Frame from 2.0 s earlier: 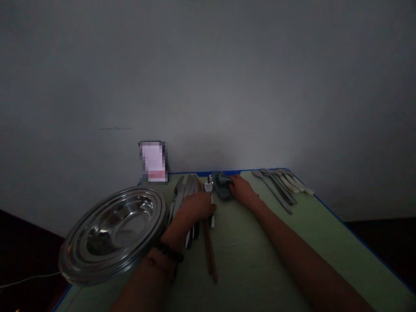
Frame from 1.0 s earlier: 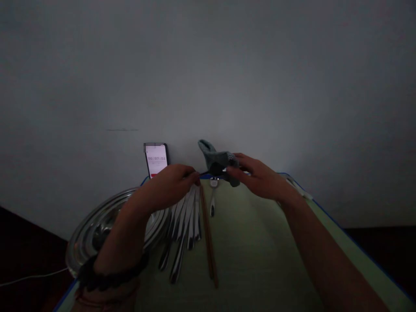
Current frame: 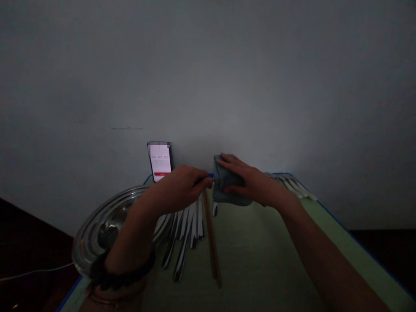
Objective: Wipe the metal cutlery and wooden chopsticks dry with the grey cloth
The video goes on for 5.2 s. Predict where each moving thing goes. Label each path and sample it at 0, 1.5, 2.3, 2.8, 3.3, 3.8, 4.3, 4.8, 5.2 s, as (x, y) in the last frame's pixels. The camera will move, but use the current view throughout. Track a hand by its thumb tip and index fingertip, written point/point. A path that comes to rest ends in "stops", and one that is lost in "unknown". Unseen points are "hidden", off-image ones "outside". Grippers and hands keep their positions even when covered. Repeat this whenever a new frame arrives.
grey cloth: (227, 180) (251, 154) (223, 170) (228, 167) (229, 182) (231, 187) (245, 197) (245, 179) (228, 186)
square-bowled metal spoon: (212, 179) (211, 174) (210, 175) (212, 176) (206, 176) (210, 176) (211, 181) (206, 184) (201, 163)
left hand: (213, 182)/(209, 192) (207, 174)/(207, 186) (207, 173)/(207, 186) (210, 174)/(210, 187) (208, 175)/(206, 187) (210, 176)/(209, 187) (214, 185)/(210, 194) (204, 183)/(200, 190) (215, 162)/(205, 184)
right hand: (226, 188)/(217, 161) (263, 143)/(250, 140) (213, 193)/(220, 155) (240, 162)/(230, 160) (238, 169)/(227, 171) (223, 180)/(220, 167) (234, 181)/(225, 166) (241, 167)/(244, 167) (237, 155)/(235, 177)

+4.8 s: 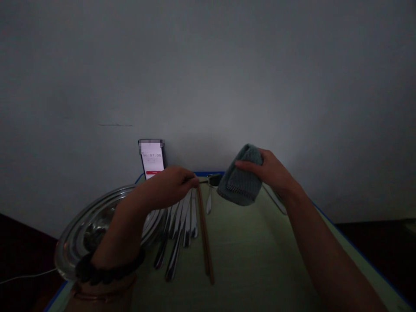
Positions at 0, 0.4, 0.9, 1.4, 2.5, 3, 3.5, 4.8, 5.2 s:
grey cloth: (240, 177) (223, 184) (222, 194) (212, 188) (207, 185) (215, 191) (248, 167) (230, 165) (226, 166)
square-bowled metal spoon: (201, 182) (195, 161) (198, 165) (193, 158) (187, 156) (195, 154) (208, 179) hidden hidden
left hand: (199, 181)/(195, 189) (210, 160)/(199, 183) (215, 180)/(207, 184) (211, 170)/(198, 174) (203, 169)/(192, 174) (209, 176)/(197, 176) (212, 184)/(199, 200) (223, 167)/(217, 182) (221, 169)/(216, 180)
right hand: (236, 165)/(239, 165) (232, 153)/(231, 175) (225, 156)/(220, 178) (207, 191)/(212, 176) (213, 180)/(206, 174) (222, 178)/(219, 157) (238, 158)/(243, 157) (236, 153)/(226, 146) (233, 153)/(224, 157)

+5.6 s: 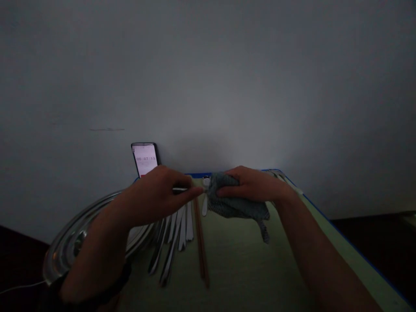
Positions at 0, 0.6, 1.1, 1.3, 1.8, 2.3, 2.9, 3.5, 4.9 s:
grey cloth: (235, 198) (232, 204) (237, 195) (243, 189) (238, 192) (228, 167) (222, 169) (218, 165) (218, 195)
square-bowled metal spoon: (192, 190) (200, 189) (207, 188) (206, 180) (201, 179) (197, 178) (205, 169) hidden (192, 182)
left hand: (203, 191)/(187, 203) (205, 200)/(205, 209) (198, 189)/(193, 201) (191, 183)/(182, 200) unknown
right hand: (218, 195)/(217, 197) (223, 203)/(221, 204) (225, 195)/(222, 194) (232, 187)/(230, 187) (227, 185)/(227, 187) (240, 145)/(220, 160) (221, 152)/(224, 165) (224, 151)/(215, 155) (214, 190)/(212, 193)

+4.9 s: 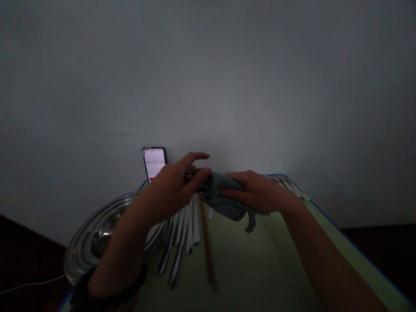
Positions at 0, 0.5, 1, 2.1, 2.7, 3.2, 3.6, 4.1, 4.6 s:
grey cloth: (226, 198) (248, 198) (244, 193) (221, 195) (205, 187) (204, 185) (214, 184) (215, 151) (212, 157)
square-bowled metal spoon: (202, 185) (222, 183) (215, 180) (196, 181) (181, 174) (177, 168) (176, 157) (166, 161) (191, 174)
left hand: (209, 168)/(210, 163) (209, 165)/(210, 173) (198, 159)/(200, 170) (187, 163)/(186, 175) (175, 160)/(176, 166) (179, 168)/(181, 162) (171, 150)/(177, 153) (170, 152)/(173, 167) (199, 167)/(195, 186)
right hand: (223, 193)/(221, 196) (240, 196)/(237, 200) (234, 187)/(229, 192) (212, 186)/(211, 193) (194, 179)/(198, 187) (190, 176)/(190, 186) (200, 176)/(197, 181) (227, 137)/(212, 141) unknown

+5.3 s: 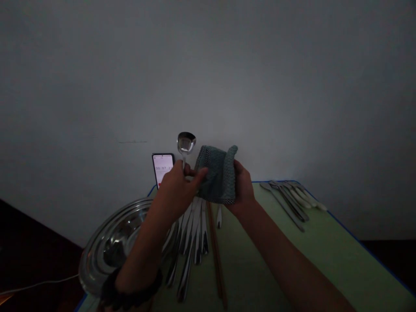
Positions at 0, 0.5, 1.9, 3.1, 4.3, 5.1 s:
grey cloth: (216, 174) (209, 177) (216, 171) (236, 202) (229, 208) (231, 167)
square-bowled metal spoon: (183, 167) (165, 159) (207, 183) (218, 195) hidden (209, 176)
left hand: (207, 168)/(196, 175) (194, 167)/(180, 166) (210, 186)/(205, 198) (216, 192)/(200, 212) (211, 200)/(209, 210) (212, 183)/(200, 200)
right hand: (226, 158)/(215, 155) (222, 161)/(207, 162) (225, 161)/(218, 165) (234, 198)/(227, 197) (222, 203)/(221, 209) (233, 154)/(228, 159)

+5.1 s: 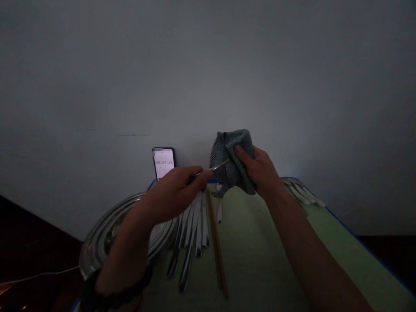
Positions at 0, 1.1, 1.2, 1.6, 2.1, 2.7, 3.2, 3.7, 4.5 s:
grey cloth: (233, 160) (227, 157) (222, 161) (212, 166) (212, 170) (221, 160) (231, 164) (235, 170) (244, 182)
square-bowled metal spoon: (211, 169) (195, 158) (194, 155) (187, 145) (190, 154) (207, 172) (207, 176) (201, 170) (223, 185)
left hand: (214, 176)/(203, 193) (205, 161)/(194, 179) (208, 163)/(193, 177) (198, 164)/(192, 166) (199, 159)/(190, 174) (216, 173)/(207, 192) (216, 180)/(198, 201) (204, 167)/(192, 191) (216, 194)/(203, 212)
right hand: (236, 147)/(230, 153) (245, 141)/(228, 140) (238, 144)/(222, 143) (226, 152)/(211, 151) (224, 154)/(210, 156) (224, 153)/(221, 153) (233, 151)/(231, 163) unknown

